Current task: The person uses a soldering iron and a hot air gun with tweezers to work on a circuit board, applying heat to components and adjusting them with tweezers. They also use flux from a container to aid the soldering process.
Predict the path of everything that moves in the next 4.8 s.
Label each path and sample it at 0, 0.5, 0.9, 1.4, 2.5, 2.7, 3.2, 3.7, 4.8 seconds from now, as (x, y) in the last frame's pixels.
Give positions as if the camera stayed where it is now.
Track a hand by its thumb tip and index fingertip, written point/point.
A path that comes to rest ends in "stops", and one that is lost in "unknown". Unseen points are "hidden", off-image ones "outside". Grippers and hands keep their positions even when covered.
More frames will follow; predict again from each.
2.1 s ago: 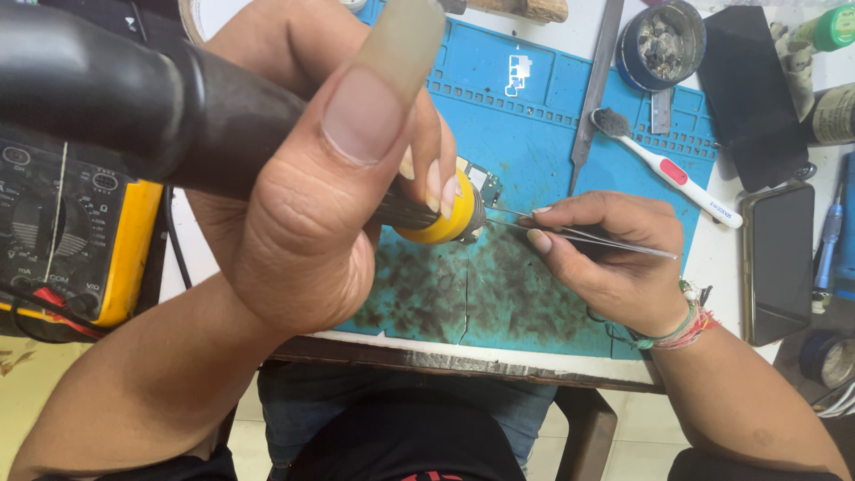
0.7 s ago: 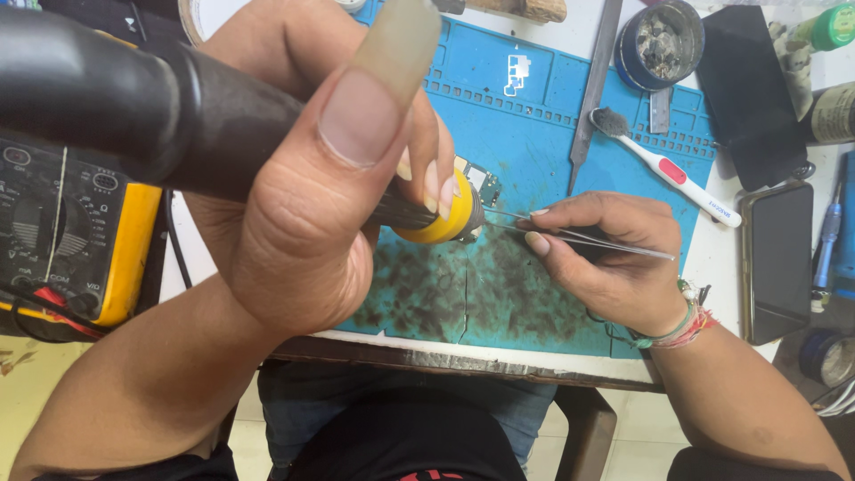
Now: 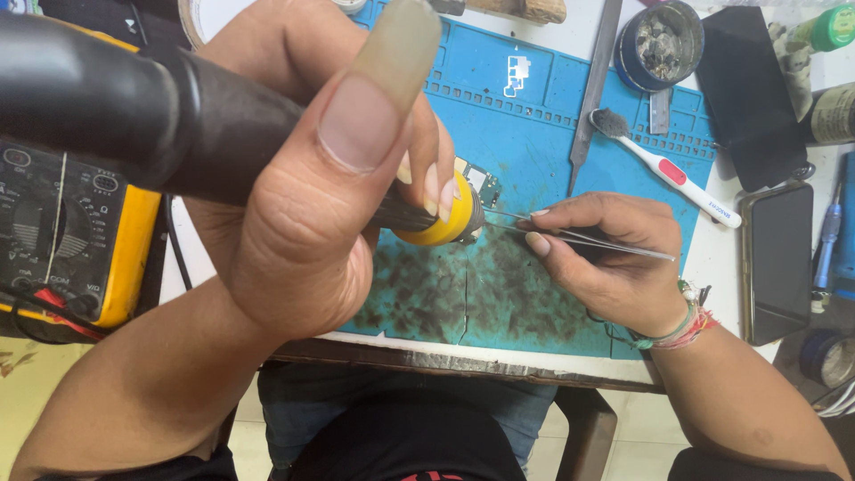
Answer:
black and yellow hot air gun: (341, 183) (346, 191) (350, 190) (345, 191) (335, 186) (342, 188) (344, 192) (341, 192) outside
metal tweezers: (581, 238) (586, 237) (583, 237) (583, 238) (580, 237) (578, 238) (576, 238) (578, 238) (604, 206)
left hand: (366, 132)/(369, 162) (368, 137)/(384, 168) (371, 137)/(386, 168) (365, 137)/(381, 168) (342, 144)/(372, 168) (341, 137)/(371, 163) (329, 140)/(369, 165) (306, 147)/(359, 164) outside
right hand: (538, 239)/(539, 222) (545, 234)/(550, 222) (541, 236)/(545, 221) (540, 238)/(547, 221) (539, 238)/(543, 220) (538, 240)/(541, 221) (536, 240)/(539, 223) (538, 239)/(541, 222) (570, 207)/(574, 187)

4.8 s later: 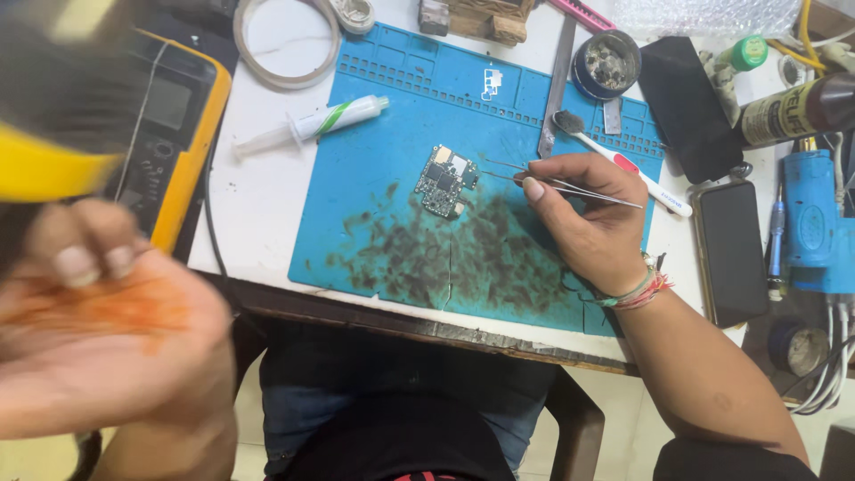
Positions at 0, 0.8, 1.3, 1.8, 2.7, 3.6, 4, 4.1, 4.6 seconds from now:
black and yellow hot air gun: (47, 154) outside (26, 111) (26, 111) hidden hidden hidden hidden hidden
metal tweezers: (560, 186) (559, 195) (575, 195) (574, 198) (657, 119) (647, 134) (659, 151) (645, 154) (628, 169)
round dark blue tin: (605, 65) (605, 65) (605, 65) (605, 65) (606, 86) (551, 140) (544, 130) (544, 128) (537, 127)
left hand: (27, 154)/(120, 166) outside/(54, 211) outside/(75, 253) (248, 298)/(220, 282) (483, 58)/(490, 37) (554, 189)/(561, 77) (562, 169)/(561, 71) (553, 168)/(550, 74) (549, 169)/(550, 59)
right hand: (533, 188)/(535, 173) (527, 199)/(528, 183) (544, 192)/(547, 176) (543, 198)/(546, 183) (594, 120)/(667, 65) (580, 173)/(654, 108) (649, 161)/(660, 118) (626, 161)/(640, 127) (606, 156)/(612, 137)

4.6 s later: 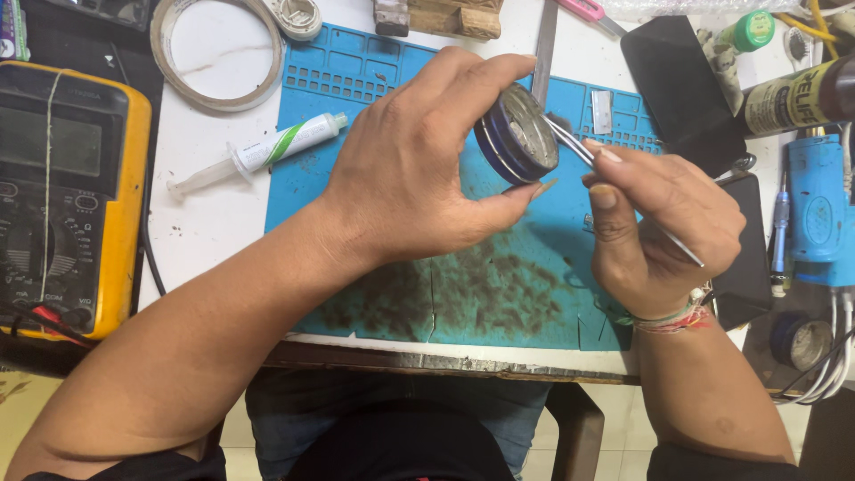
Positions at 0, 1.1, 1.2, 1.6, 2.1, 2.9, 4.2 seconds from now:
metal tweezers: (624, 190) (588, 185) (587, 187) (596, 185) (608, 185) (624, 164) (523, 221)
round dark blue tin: (516, 135) (515, 141) (513, 141) (511, 143) (511, 151) (459, 114) (459, 114)
left hand: (530, 190)/(525, 61) (525, 197)/(525, 79) (526, 200)/(529, 80) (519, 207)/(534, 96) (511, 216)/(540, 110) (439, 151)/(446, 64) (405, 247)/(410, 166)
right hand: (597, 173)/(604, 151) (554, 186)/(570, 158) (555, 186)/(570, 159) (564, 193)/(581, 160) (583, 191)/(591, 157) (625, 175)/(608, 148) (499, 231)/(498, 212)

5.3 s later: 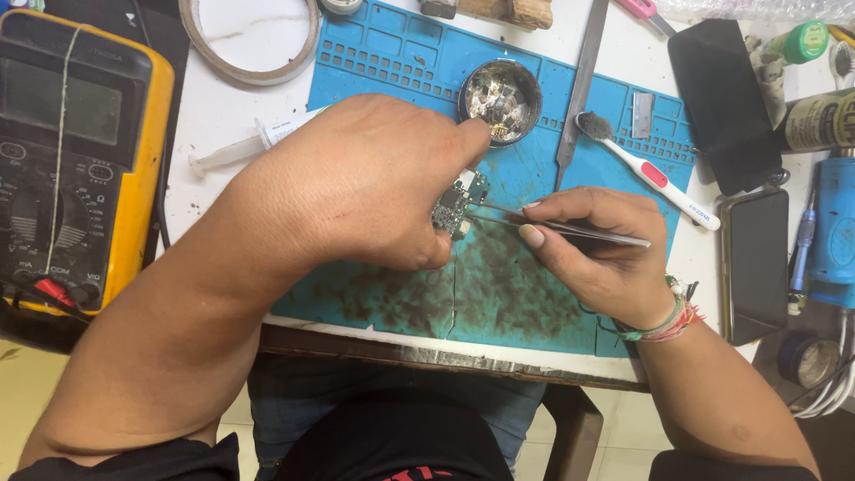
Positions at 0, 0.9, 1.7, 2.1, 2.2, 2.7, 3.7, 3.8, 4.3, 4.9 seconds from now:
metal tweezers: (558, 227) (544, 262) (543, 262) (551, 261) (552, 257) (546, 255) (590, 215) (594, 197) (607, 179) (608, 181)
round dark blue tin: (500, 103) (500, 103) (500, 103) (500, 103) (500, 103) (500, 103) (500, 103) (500, 103) (519, 122) (533, 141)
left hand: (437, 243)/(450, 158) (436, 244)/(448, 156) (436, 246)/(449, 158) (437, 245)/(449, 158) (438, 245)/(448, 159) (440, 245)/(453, 158) (458, 205)/(460, 133) (481, 161)/(471, 74) (514, 167)/(506, 85) (531, 191)/(519, 112)
right hand: (533, 231)/(533, 214) (529, 266)/(525, 249) (536, 264)/(523, 250) (540, 262)/(531, 247) (540, 259)/(532, 242) (531, 259)/(524, 241) (574, 209)/(580, 193) (582, 196)/(592, 180) (586, 182)/(601, 159) (585, 182)/(600, 162)

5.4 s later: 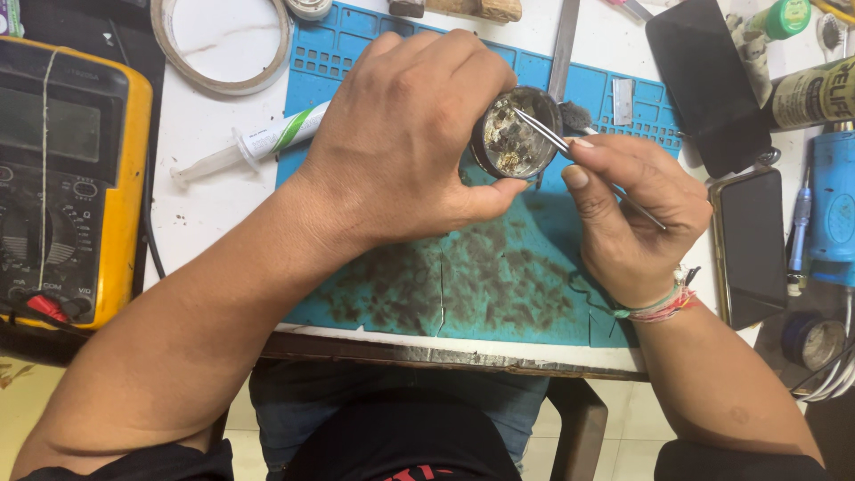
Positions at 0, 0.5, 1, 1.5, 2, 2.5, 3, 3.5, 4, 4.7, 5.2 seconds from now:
metal tweezers: (589, 168) (587, 170) (589, 168) (592, 168) (589, 167) (593, 162) (594, 161) (593, 182) (543, 221) (541, 224) (554, 215)
round dark blue tin: (517, 132) (516, 127) (519, 130) (511, 122) (518, 130) (517, 131) (515, 132) (471, 109) stops
left hand: (516, 179)/(495, 101) (515, 177)/(494, 95) (519, 175)/(498, 95) (508, 162)/(488, 88) (516, 177)/(495, 101) (513, 179)/(489, 102) (509, 178)/(486, 107) (431, 133)/(435, 81) (417, 219)/(414, 188) stops
right hand: (568, 169)/(580, 146) (567, 172)/(580, 150) (569, 174)/(583, 152) (571, 171)/(586, 149) (567, 171)/(581, 149) (576, 166)/(589, 144) (580, 167)/(592, 143) (579, 185)/(587, 170) (525, 228)/(528, 216) (524, 233)/(524, 221) (541, 223)/(543, 204)

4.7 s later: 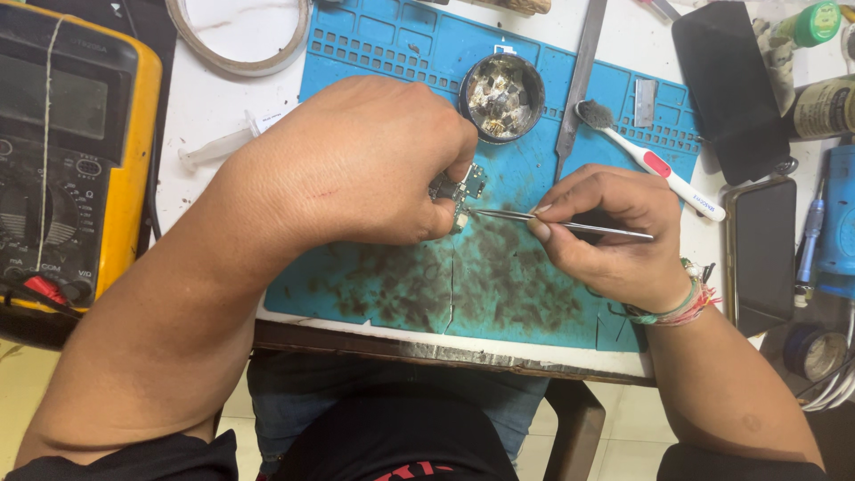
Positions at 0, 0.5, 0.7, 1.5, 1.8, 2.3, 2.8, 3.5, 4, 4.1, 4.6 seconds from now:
metal tweezers: (562, 223) (575, 215) (568, 220) (556, 224) (556, 226) (563, 225) (555, 223) (553, 237) (606, 221) (609, 214) (596, 173)
left hand: (436, 211)/(436, 178) (437, 213)/(436, 178) (438, 214)/(434, 176) (439, 213)/(435, 178) (439, 214)/(440, 175) (432, 212)/(435, 177) (439, 213)/(439, 176) (432, 215)/(432, 179) (448, 199)/(451, 162) (478, 160)/(483, 128) (236, 394)/(216, 359)
right hand: (544, 232)/(546, 220) (562, 223)/(565, 204) (559, 232)/(552, 218) (554, 238)/(546, 223) (556, 240)/(546, 225) (563, 236)/(557, 223) (555, 238)/(548, 222) (553, 255)/(544, 239) (597, 212)/(607, 208) (599, 206)/(612, 201) (594, 208)/(595, 177)

